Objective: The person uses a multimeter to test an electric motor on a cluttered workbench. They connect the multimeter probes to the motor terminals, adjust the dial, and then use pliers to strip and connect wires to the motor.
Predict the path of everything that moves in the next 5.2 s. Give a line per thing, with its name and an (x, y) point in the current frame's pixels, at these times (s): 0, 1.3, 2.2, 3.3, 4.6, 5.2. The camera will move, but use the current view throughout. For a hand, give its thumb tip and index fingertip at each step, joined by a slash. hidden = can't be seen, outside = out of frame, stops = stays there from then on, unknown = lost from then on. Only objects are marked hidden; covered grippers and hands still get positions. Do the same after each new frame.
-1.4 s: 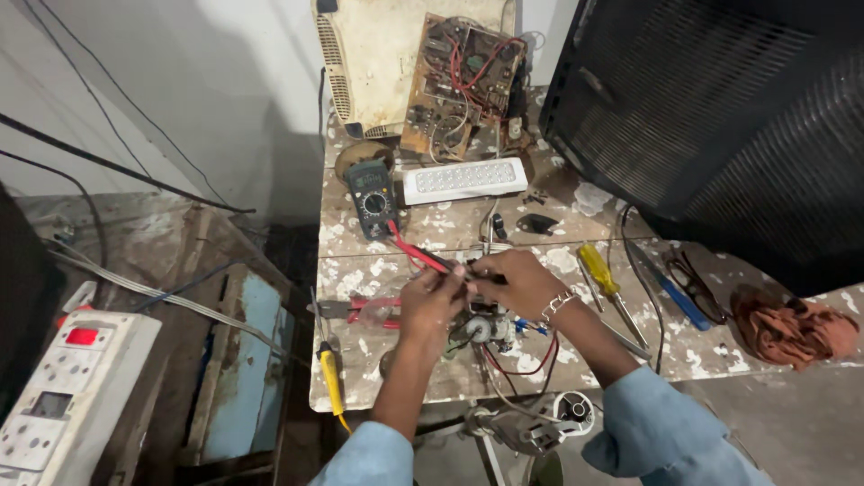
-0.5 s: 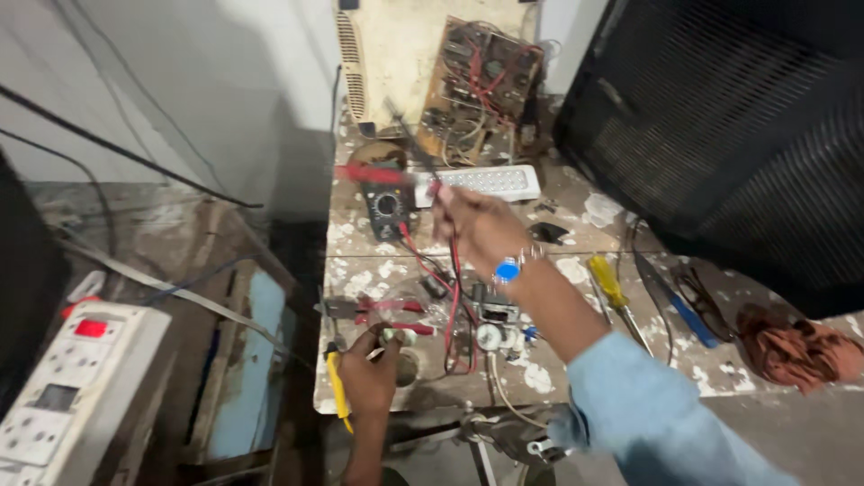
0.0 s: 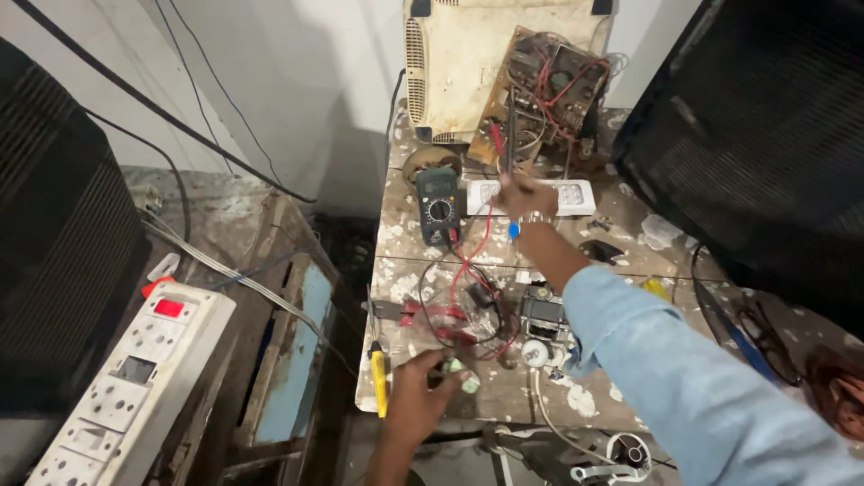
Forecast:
red and black multimeter probes: (505, 159) (486, 229) (498, 231) stops
pale green capacitor with wire leads: (455, 366) (466, 367) (464, 321) hidden (453, 258) (524, 287)
left hand: (465, 375)/(456, 356) (481, 355)/(474, 350) (461, 303)/(448, 310) (429, 262)/(428, 246) (435, 237)/(426, 232) (503, 249)/(499, 240)
right hand: (499, 175)/(500, 176) (452, 233)/(457, 228) (434, 220)/(450, 217) (430, 226)/(448, 230) (455, 280)/(454, 241) (529, 308)/(534, 265)

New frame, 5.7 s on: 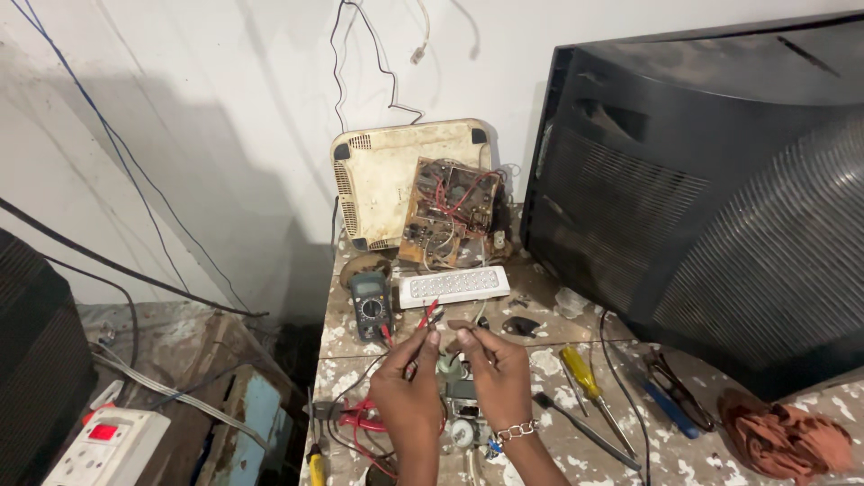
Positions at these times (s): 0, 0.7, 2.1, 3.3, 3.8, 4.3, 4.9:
pale green capacitor with wire leads: (452, 367) (467, 371) (566, 452) (584, 472) stops
left hand: (433, 337)/(425, 328) (452, 345)/(451, 329) (524, 454)/(522, 452) (548, 457)/(545, 458) (531, 449)/(528, 449) (524, 440)/(515, 438) (527, 452)/(512, 438)
right hand: (458, 334)/(450, 326) (482, 330)/(480, 341) (554, 413)/(550, 416) (573, 461)/(573, 446) (564, 463)/(561, 449) stops

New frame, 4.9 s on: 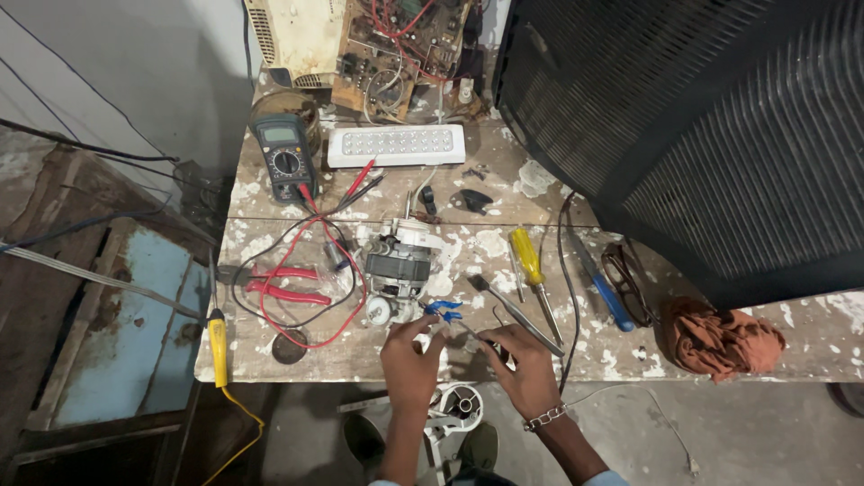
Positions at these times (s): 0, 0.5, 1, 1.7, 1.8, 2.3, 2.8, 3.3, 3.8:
pale green capacitor with wire leads: (499, 354) (498, 352) (503, 347) (499, 351) (499, 350) (503, 347) (497, 342) (489, 334) (489, 334)
left hand: (447, 331)/(435, 316) (455, 330)/(454, 309) (424, 307)/(425, 298) (432, 358)/(429, 343) (445, 353)/(432, 348) (447, 334)/(444, 329) (443, 306)/(440, 300) (441, 308)/(438, 301) (441, 310)/(435, 293)
right hand: (486, 349)/(483, 335) (480, 349)/(483, 337) (486, 343)/(491, 330) (483, 345)/(485, 334) (482, 346)/(485, 335) (487, 340)/(490, 330) (479, 336)/(481, 325) (473, 326)/(476, 314) (472, 328)/(474, 317)

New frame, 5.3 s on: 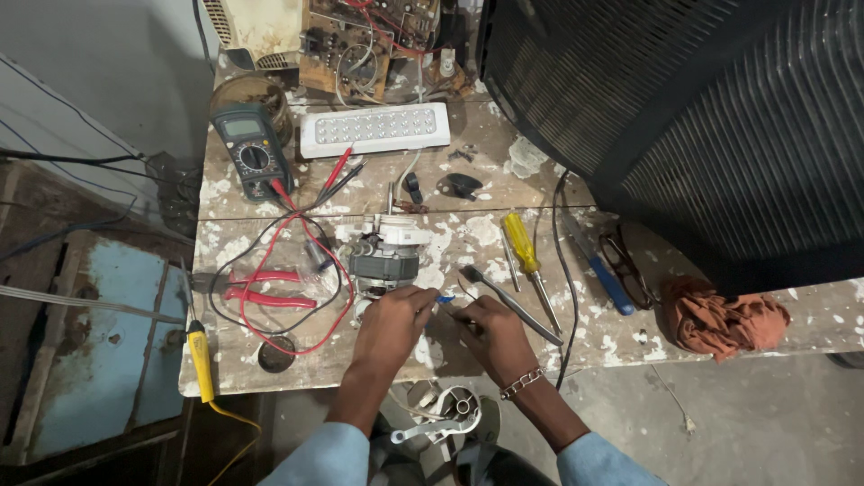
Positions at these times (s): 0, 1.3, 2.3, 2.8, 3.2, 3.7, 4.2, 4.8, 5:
left hand: (430, 305)/(436, 293) (426, 308)/(435, 295) (428, 322)/(443, 311) (425, 326)/(436, 323) (415, 319)/(420, 323) (417, 317)/(437, 309) (421, 315)/(428, 311) (424, 312)/(430, 307) (427, 300)/(422, 298)
right hand: (461, 329)/(455, 313) (462, 328)/(458, 314) (464, 332)/(460, 320) (470, 329)/(466, 317) (468, 325)/(464, 314) (459, 324)/(457, 316) (460, 323)/(459, 314) (438, 320)/(439, 309) (436, 318)/(436, 307)

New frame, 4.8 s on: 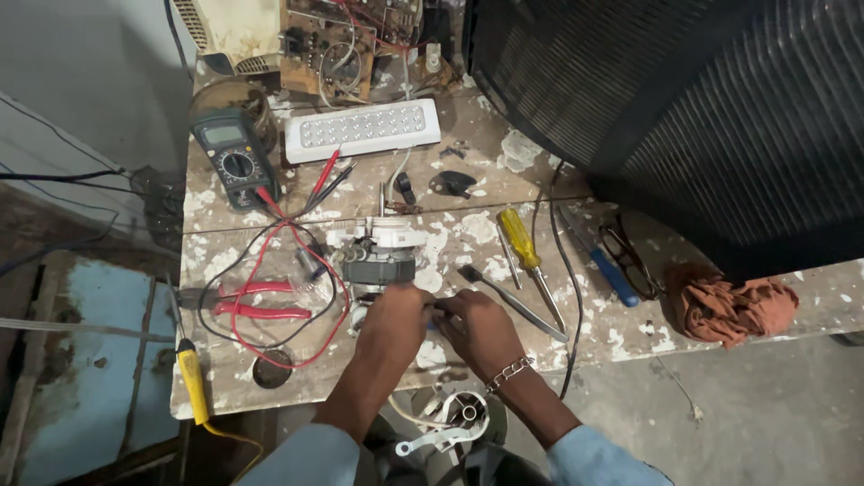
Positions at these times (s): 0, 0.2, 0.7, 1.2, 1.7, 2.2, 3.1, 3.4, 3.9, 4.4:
left hand: (425, 315)/(431, 309) (427, 302)/(422, 300) (414, 304)/(415, 316) (413, 308)/(413, 320) (412, 310)/(413, 311) (413, 310)/(409, 301) (408, 298)/(410, 300) (414, 292)/(412, 289) (414, 320)/(412, 334) (394, 337)/(406, 318)

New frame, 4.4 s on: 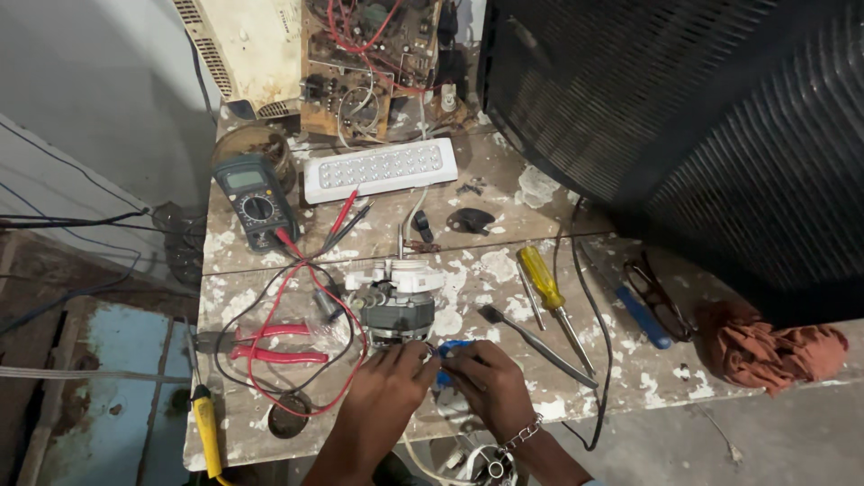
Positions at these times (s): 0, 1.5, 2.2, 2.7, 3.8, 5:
blue-taped motor wires: (448, 359) (437, 359) (443, 358) (428, 373) (453, 346) (445, 334)
left hand: (413, 382)/(426, 361) (430, 368)/(426, 371) (446, 351)/(427, 364) (435, 380)/(426, 366) (432, 357)/(439, 332) (428, 337)/(440, 317)
right hand: (450, 377)/(448, 361) (447, 377)/(443, 362) (451, 376)/(446, 362) (453, 364)/(443, 350) (461, 343)/(459, 331) (453, 319)/(451, 310)

